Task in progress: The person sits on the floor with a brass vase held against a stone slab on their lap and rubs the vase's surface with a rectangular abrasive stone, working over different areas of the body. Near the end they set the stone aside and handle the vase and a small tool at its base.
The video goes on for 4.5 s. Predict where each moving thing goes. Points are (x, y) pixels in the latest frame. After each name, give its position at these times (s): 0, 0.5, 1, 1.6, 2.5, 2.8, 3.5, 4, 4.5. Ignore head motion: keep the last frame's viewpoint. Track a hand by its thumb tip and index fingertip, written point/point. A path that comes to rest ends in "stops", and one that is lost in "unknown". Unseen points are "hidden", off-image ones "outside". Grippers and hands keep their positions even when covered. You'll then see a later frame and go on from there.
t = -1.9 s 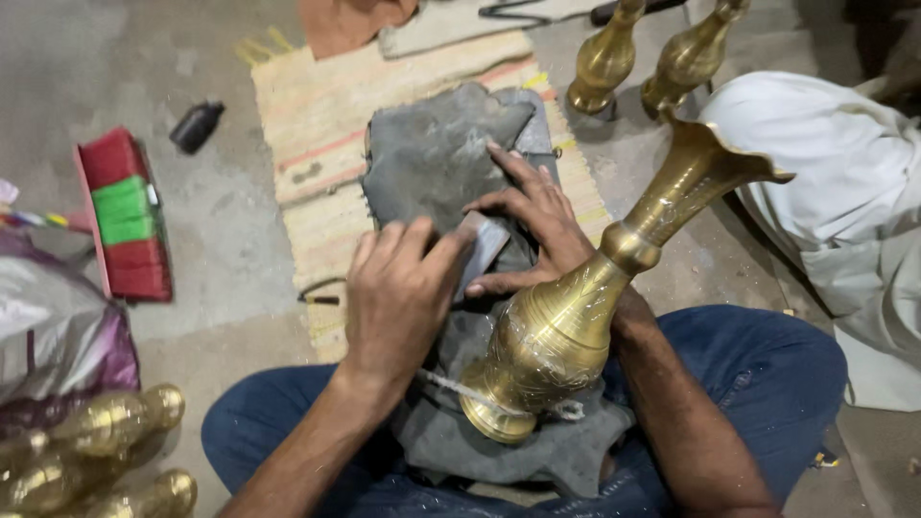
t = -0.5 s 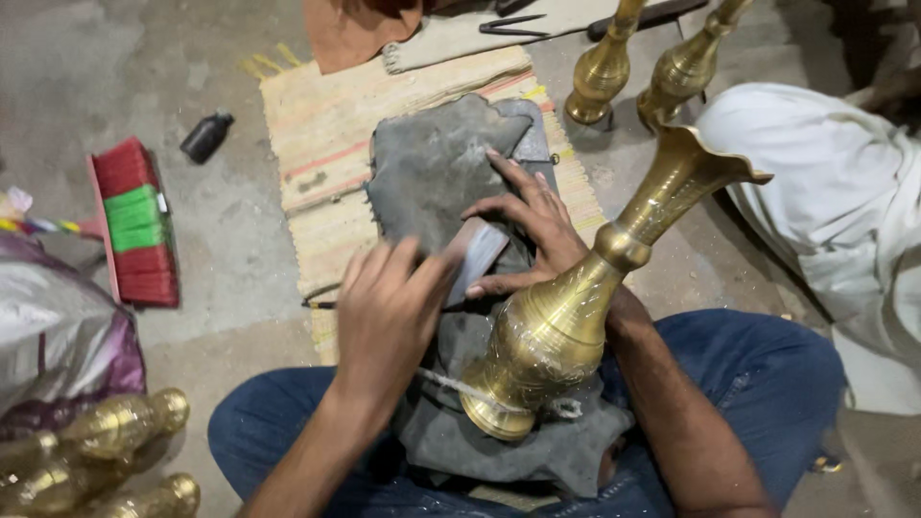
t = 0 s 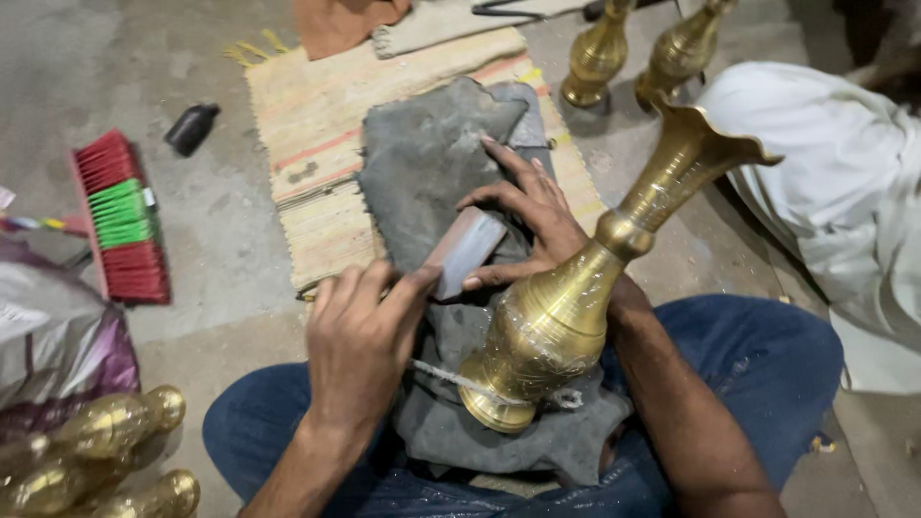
rectangular grey abrasive stone: (463, 252) (468, 251) (479, 247) (464, 250) (462, 250) (482, 245) (463, 251) (464, 250) (475, 245)
left hand: (434, 281)/(438, 251) (443, 275)/(443, 250) (447, 261)/(452, 238) (427, 291)/(436, 258) (430, 291)/(434, 259) (460, 247)/(463, 217) (419, 311)/(423, 281) (433, 279)/(440, 247) (450, 262)/(454, 233)

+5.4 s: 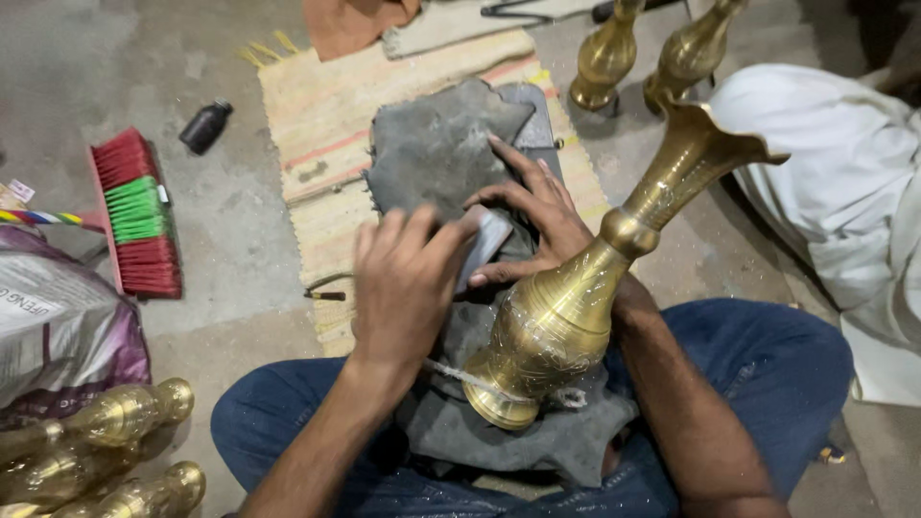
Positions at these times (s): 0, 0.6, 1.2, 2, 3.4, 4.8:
left hand: (453, 263)/(462, 229) (456, 260)/(456, 233) (433, 287)/(438, 257) (423, 300)/(434, 261) (434, 291)/(442, 258) (438, 283)/(441, 258)

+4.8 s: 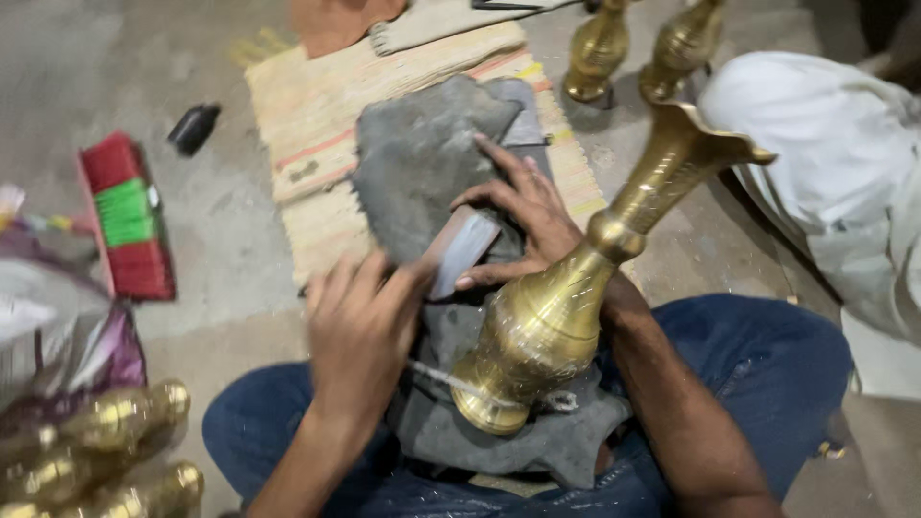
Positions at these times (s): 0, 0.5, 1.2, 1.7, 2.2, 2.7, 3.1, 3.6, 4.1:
left hand: (426, 286)/(428, 260) (440, 261)/(440, 230) (424, 291)/(430, 255) (408, 312)/(414, 279) (417, 298)/(421, 266) (419, 291)/(424, 260) (420, 292)/(427, 258) (421, 292)/(426, 260) (431, 277)/(433, 253)

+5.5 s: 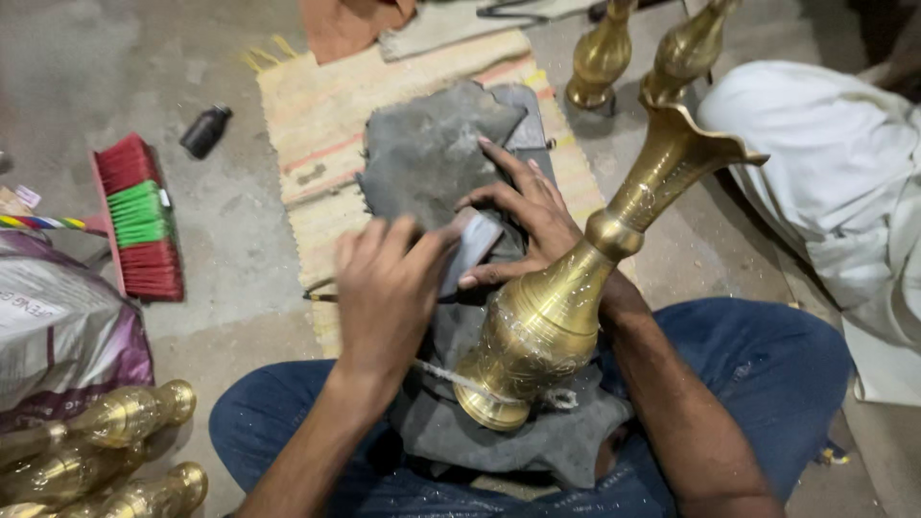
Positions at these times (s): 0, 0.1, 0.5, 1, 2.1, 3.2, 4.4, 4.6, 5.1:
left hand: (448, 256)/(451, 230) (457, 234)/(453, 217) (444, 260)/(450, 232) (455, 241)/(458, 213) (428, 285)/(433, 254) (440, 257)/(446, 236) (429, 280)/(437, 252) (452, 241)/(457, 217) (461, 260)/(462, 209)

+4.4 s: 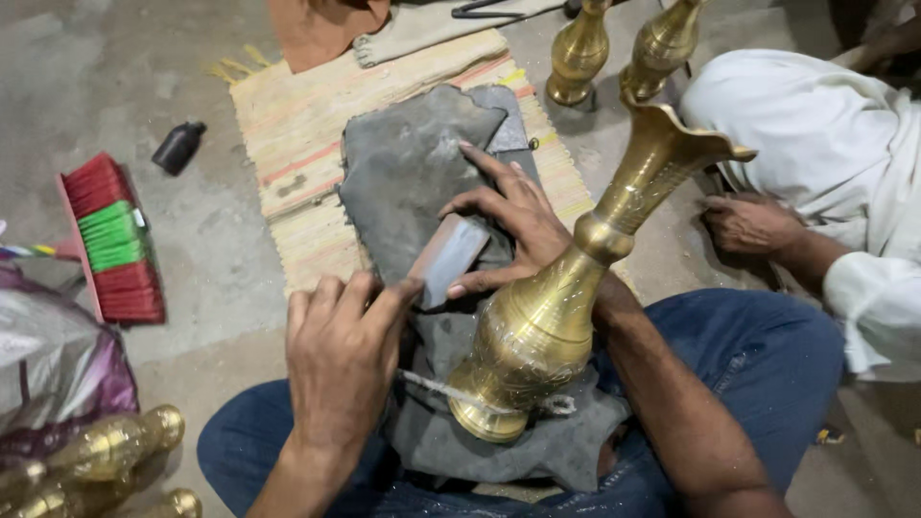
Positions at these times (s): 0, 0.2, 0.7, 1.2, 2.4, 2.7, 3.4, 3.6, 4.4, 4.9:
rectangular grey abrasive stone: (448, 259) (464, 249) (468, 242) (453, 256) (457, 253) (457, 253) (445, 261) (462, 250) (456, 253) (462, 247)
left hand: (414, 292)/(421, 262) (436, 249)/(440, 225) (447, 268)/(445, 217) (424, 268)/(424, 247) (422, 283)/(433, 247) (422, 284)/(432, 249) (412, 294)/(419, 257) (431, 262)/(434, 235) (436, 267)/(439, 237) (428, 268)/(434, 243)

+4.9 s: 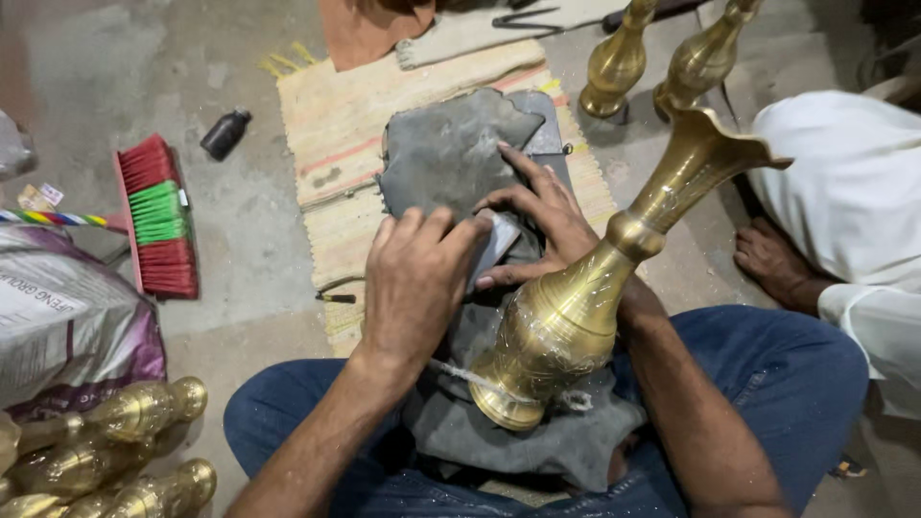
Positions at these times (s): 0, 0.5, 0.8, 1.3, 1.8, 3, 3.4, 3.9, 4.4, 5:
left hand: (461, 261)/(469, 238) (465, 263)/(455, 255) (465, 266)/(469, 243) (474, 253)/(473, 230) (475, 247)/(477, 224) (458, 277)/(457, 256) (447, 292)/(446, 271) (458, 268)/(455, 251) (471, 256)/(472, 235) (469, 263)/(468, 242)

